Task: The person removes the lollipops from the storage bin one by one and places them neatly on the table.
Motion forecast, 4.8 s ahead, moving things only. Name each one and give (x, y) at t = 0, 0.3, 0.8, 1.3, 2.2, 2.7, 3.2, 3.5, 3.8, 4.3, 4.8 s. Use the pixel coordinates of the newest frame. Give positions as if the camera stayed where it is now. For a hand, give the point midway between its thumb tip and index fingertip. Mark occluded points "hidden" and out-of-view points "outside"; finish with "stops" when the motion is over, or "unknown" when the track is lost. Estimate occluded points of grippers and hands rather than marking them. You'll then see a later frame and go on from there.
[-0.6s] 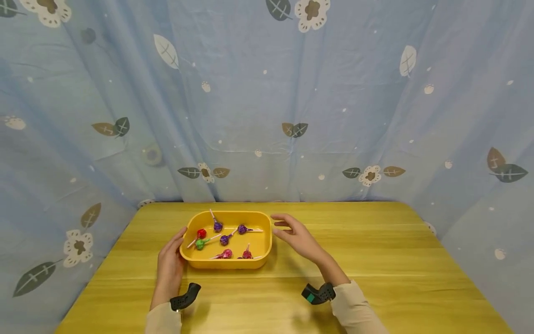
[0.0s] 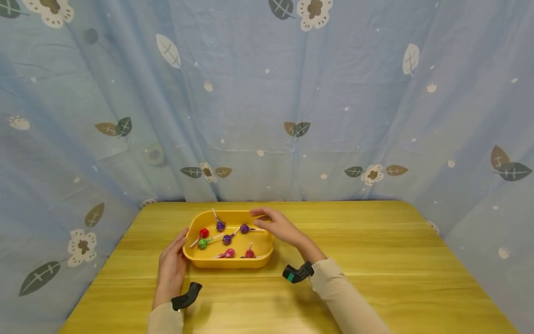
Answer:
purple lollipop: (227, 239) (227, 239) (227, 239) (223, 237) (228, 238) (231, 238) (253, 224) (265, 226) (276, 226) (287, 230) (288, 233)
right hand: (249, 218) (240, 222) (229, 231) (223, 232) (220, 243) (225, 234) (249, 219) (262, 219) (274, 221) (285, 226) (286, 231)

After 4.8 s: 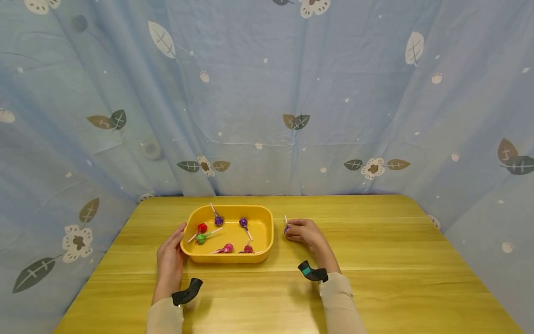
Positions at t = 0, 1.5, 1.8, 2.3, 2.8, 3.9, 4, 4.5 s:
right hand: (285, 226) (290, 224) (289, 221) (280, 214) (253, 212) (220, 239) stops

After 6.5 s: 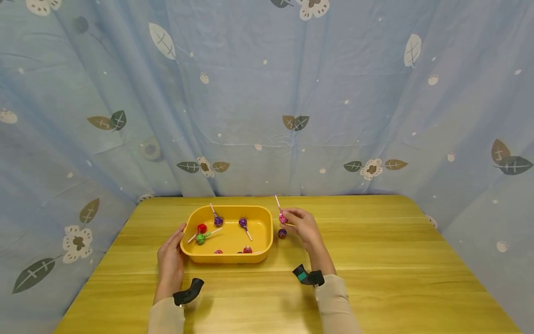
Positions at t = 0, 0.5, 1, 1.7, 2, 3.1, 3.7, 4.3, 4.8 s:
pink lollipop: (283, 219) (293, 220) (297, 227) (294, 234) stops
right hand: (280, 212) (291, 214) (295, 220) (292, 229) (291, 228) (292, 228) (294, 224) (278, 216) (239, 218)

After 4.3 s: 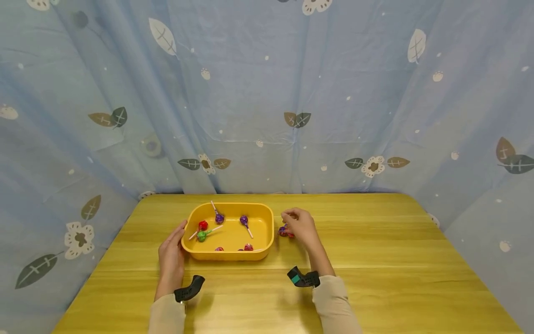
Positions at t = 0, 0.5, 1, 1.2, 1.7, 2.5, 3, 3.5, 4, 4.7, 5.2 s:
dark pink lollipop: (219, 249) (219, 249) (219, 249) (219, 249) (218, 248) (212, 245) (219, 242) (234, 238) (249, 236) (270, 224) (290, 216)
right hand: (279, 214) (239, 216) (219, 231) (215, 239) (209, 248) (208, 247) (212, 241) (227, 235) (244, 232) (266, 221) (287, 213)

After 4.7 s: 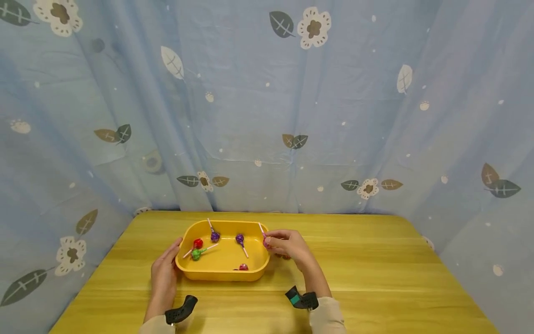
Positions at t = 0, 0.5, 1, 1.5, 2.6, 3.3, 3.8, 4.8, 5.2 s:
dark pink lollipop: (267, 241) (287, 234) (294, 236) (300, 247) (298, 253) stops
right hand: (263, 237) (284, 229) (291, 231) (295, 240) (293, 249) (296, 247) (292, 239) (241, 235) (236, 236)

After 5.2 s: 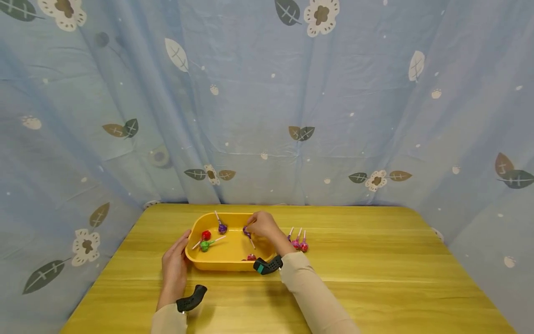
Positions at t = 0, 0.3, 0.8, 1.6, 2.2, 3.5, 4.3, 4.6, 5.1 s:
purple lollipop: (247, 231) (247, 232) (247, 238) (247, 228) (266, 218) (312, 233) (314, 244) stops
right hand: (243, 229) (242, 231) (242, 235) (242, 226) (264, 215) (313, 231) (313, 242) stops

